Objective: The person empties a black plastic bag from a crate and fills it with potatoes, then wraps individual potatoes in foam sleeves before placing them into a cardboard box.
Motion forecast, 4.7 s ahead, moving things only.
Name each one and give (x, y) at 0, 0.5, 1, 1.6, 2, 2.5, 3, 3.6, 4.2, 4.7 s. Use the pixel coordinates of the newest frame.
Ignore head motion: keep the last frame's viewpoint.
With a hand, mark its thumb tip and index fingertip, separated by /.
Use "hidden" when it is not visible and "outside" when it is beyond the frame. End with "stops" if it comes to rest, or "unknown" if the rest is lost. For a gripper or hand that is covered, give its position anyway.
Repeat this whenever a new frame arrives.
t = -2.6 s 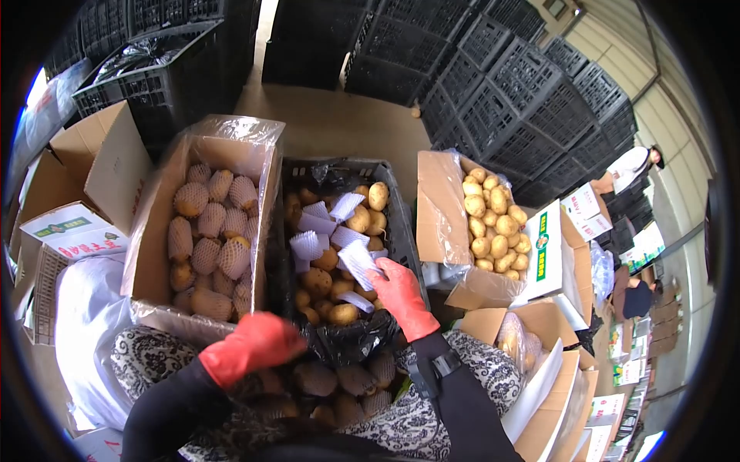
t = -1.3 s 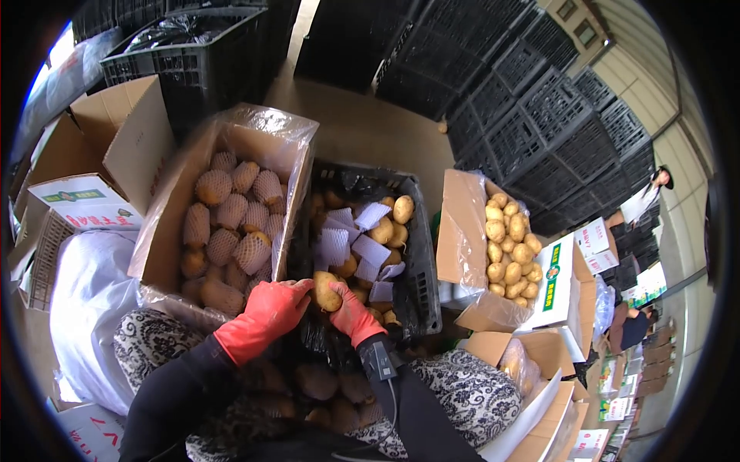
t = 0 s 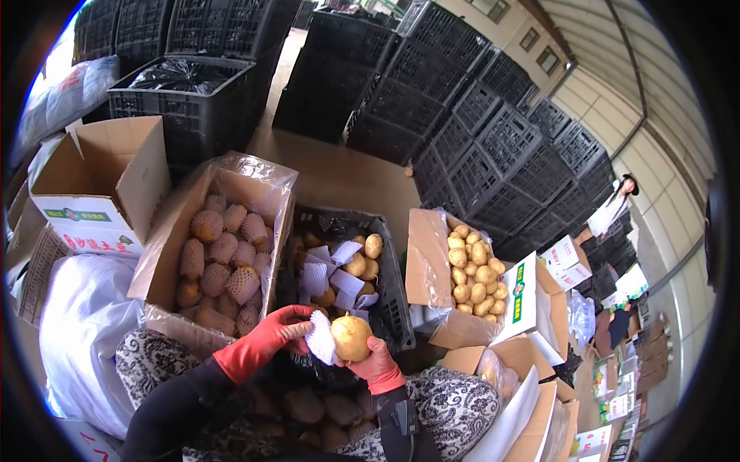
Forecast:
white foam sleeve: (320, 337) (315, 342) (305, 297) (260, 250) stops
yellow potato: (350, 337) (340, 335) (316, 321) (260, 250) stops
white foam sleeve: (313, 278) (313, 278) (313, 278) (314, 277) (320, 268) (318, 278) (310, 269) (308, 268) (270, 199) (270, 209)
yellow potato: hidden hidden hidden hidden hidden hidden hidden (323, 282) (262, 205) (265, 212)
left hand: (313, 329)/(313, 326) (317, 342)/(318, 336) (288, 315)/(316, 322) (254, 255)/(260, 237) (310, 282)/(312, 256) (309, 280)/(313, 256) (307, 276)/(302, 261) (334, 301)/(319, 270) (269, 220)/(268, 184) (286, 224)/(290, 209)
right hand: (372, 338)/(340, 324) (352, 336)/(339, 318) (329, 308)/(305, 303) (318, 283)/(329, 280) (321, 277)/(325, 279) (318, 285)/(317, 279) (352, 255)/(362, 248) (350, 272)/(341, 275) (310, 259)/(314, 256) (327, 245)/(331, 246)

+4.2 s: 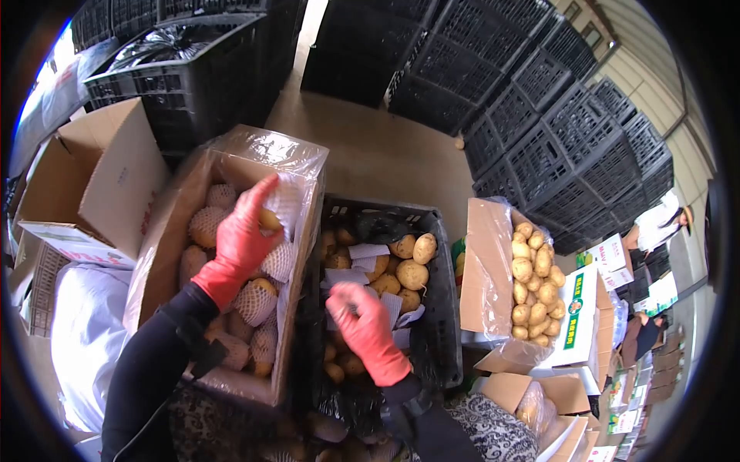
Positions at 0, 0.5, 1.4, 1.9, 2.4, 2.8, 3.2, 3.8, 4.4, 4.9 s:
white foam sleeve: (283, 206) (286, 213) (290, 222) stops
yellow potato: (271, 215) (279, 218) (290, 222) stops
white foam sleeve: (369, 251) (362, 251) (369, 298) (363, 378) (306, 329) (313, 335) (309, 344) (325, 397) (327, 432) (320, 426)
yellow potato: hidden hidden (416, 267) (461, 313) hidden hidden hidden hidden hidden hidden
round yellow potato: hidden hidden hidden (421, 280) (421, 280) (410, 272) (396, 319) (346, 398) (328, 424) (322, 414)
left hand: (283, 234)/(277, 184) (309, 237)/(314, 216) (342, 289)/(340, 280) (310, 376)/(326, 359) (263, 328)/(270, 316) (295, 363)/(297, 350) (288, 356)/(296, 345) (326, 400)/(320, 388) (324, 399)/(336, 385) (300, 396)/(297, 387)
right hand: (343, 294)/(348, 286) (366, 262)/(372, 261) (421, 269)/(425, 250) (476, 312)/(478, 303) (489, 299)/(498, 288) (406, 287)/(407, 261) (423, 312)/(393, 301) (332, 409)/(365, 367) (370, 442)/(356, 380) (332, 414)/(368, 350)

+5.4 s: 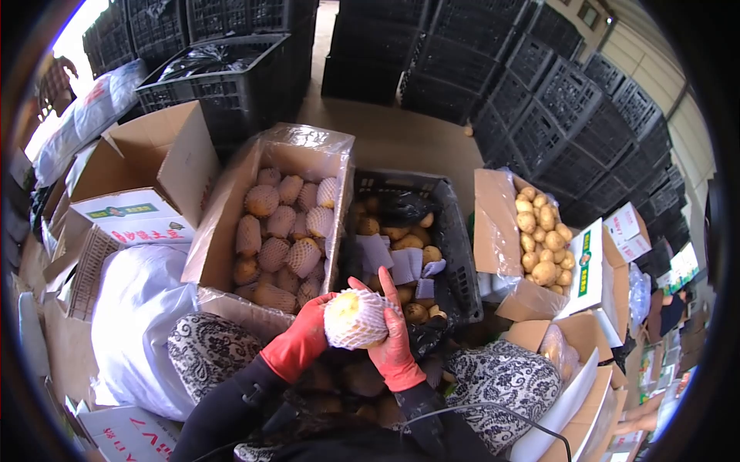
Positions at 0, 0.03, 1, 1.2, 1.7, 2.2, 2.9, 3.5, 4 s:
white foam sleeve: hidden hidden (410, 268) (386, 263) (337, 233) (359, 249) hidden hidden hidden
white foam sleeve: hidden hidden hidden hidden hidden hidden (380, 239) (334, 240) (372, 244)
left hand: (335, 291)/(345, 290) (332, 289)/(342, 287) (347, 261)/(354, 248) (357, 268)/(366, 248) (331, 242)/(333, 227) (363, 275)/(364, 257) (318, 252)/(319, 229) (332, 247)/(327, 231) (382, 298)/(381, 238)
right hand: (386, 310)/(383, 270) (384, 310)/(382, 272) (394, 271)/(404, 278) (383, 272)/(387, 274) (372, 287)/(387, 272) (389, 261)/(357, 271) (373, 244)/(381, 238) (380, 269)/(394, 251) (413, 249)/(383, 273)

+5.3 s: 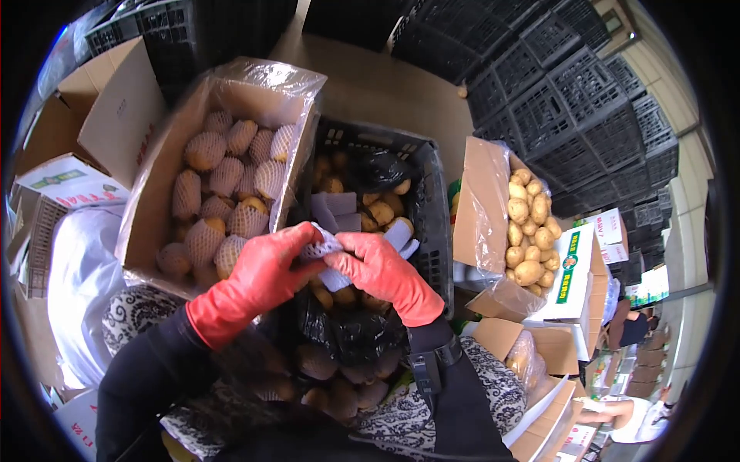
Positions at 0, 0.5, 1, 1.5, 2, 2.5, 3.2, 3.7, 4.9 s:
white foam sleeve: (320, 244) (301, 217) (312, 246) (247, 230) hidden hidden hidden hidden hidden
long yellow potato: hidden hidden (326, 281) (245, 236) hidden hidden hidden hidden hidden
white foam sleeve: hidden hidden hidden hidden (343, 228) (312, 248) (291, 212) (245, 251) hidden
yellow potato: hidden hidden hidden hidden hidden hidden (303, 245) (234, 245) hidden
left hand: (313, 264)/(315, 233) (290, 241)/(298, 212) (305, 310)/(316, 256) (244, 276)/(262, 230) (298, 232)/(299, 208) (293, 243)/(283, 226) (308, 275)/(293, 217) (244, 261)/(236, 216) (283, 239)/(285, 223)
right hand: (331, 252)/(326, 251) (355, 274)/(356, 256) (348, 248)/(302, 259) (402, 205)/(391, 202) (352, 225)/(355, 228) (366, 245)/(370, 239) (344, 234)/(328, 239) (314, 236)/(310, 240) (361, 298)/(364, 277)

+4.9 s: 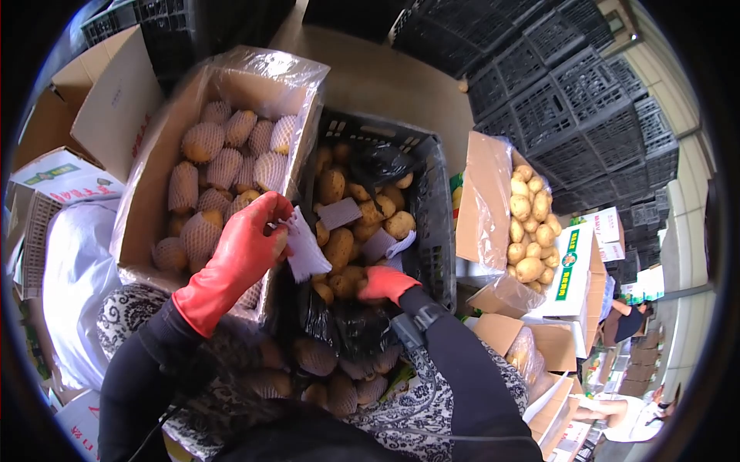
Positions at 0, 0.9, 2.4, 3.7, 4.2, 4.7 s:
white foam sleeve: (304, 245) (303, 251) (201, 263) stops
speckled yellow potato: hidden (259, 248) (207, 260) stops
white foam sleeve: (339, 214) hidden (324, 224) (243, 281) stops
dirt-patched potato: hidden hidden (359, 256) (242, 277) stops
white foam sleeve: hidden hidden hidden hidden (353, 219) (349, 198)
left hand: (286, 235)/(289, 218) (249, 285)/(243, 230) (326, 261)/(333, 224) (253, 234)/(256, 206) (328, 248)/(328, 218) (338, 215)/(343, 199)
right hand: (362, 293)/(364, 272) (291, 260)/(292, 265) (362, 251)/(365, 242) (394, 219)/(393, 214) (366, 228)/(368, 222) (379, 274)/(374, 262)

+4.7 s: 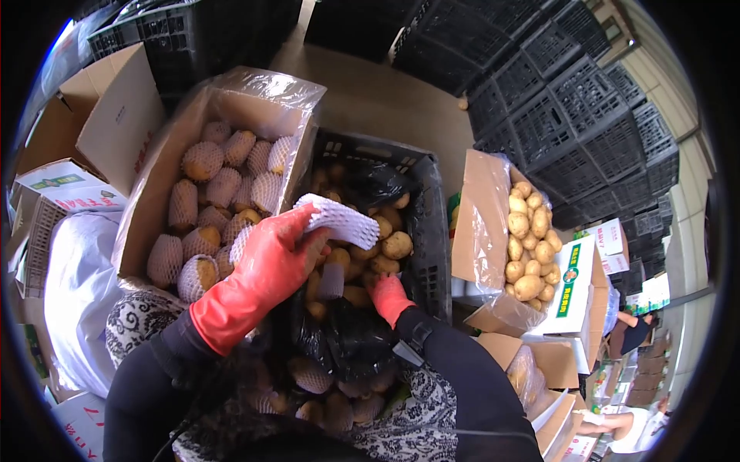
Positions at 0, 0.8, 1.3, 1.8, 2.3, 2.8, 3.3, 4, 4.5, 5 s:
white foam sleeve: (338, 219) (337, 241) (324, 240) (251, 204) (229, 209) stops
large yellow potato: hidden (360, 280) (320, 268) (241, 211) (231, 207) stops
white foam sleeve: hidden (367, 311) (349, 329) (313, 301) (294, 289) (290, 236) (290, 252) (221, 218) (187, 199) (187, 199)
yellow potato: hidden hidden hidden (400, 246) (400, 246) (391, 248) (332, 257) (188, 191) (195, 206) (195, 206)
white foam sleeve: hidden hidden hidden hidden hidden (334, 279) (334, 279) (334, 279) (319, 269) (323, 256)
left hand: (324, 237)/(330, 220) (333, 292)/(331, 255) (294, 296)/(331, 264) (234, 246)/(239, 196) (299, 284)/(308, 239) (282, 231)/(276, 222) (265, 251)/(289, 245) (174, 200)/(175, 175) (299, 258)/(304, 235) (299, 244)/(297, 235)
right hand: (375, 293)/(371, 282) (376, 275)/(367, 260) (351, 267)/(303, 274) (338, 230)/(319, 232) (338, 232)/(328, 229) (379, 248)/(388, 232) (373, 235)/(309, 228) (190, 208)/(186, 181) (320, 267)/(325, 266) (322, 241)/(316, 247)

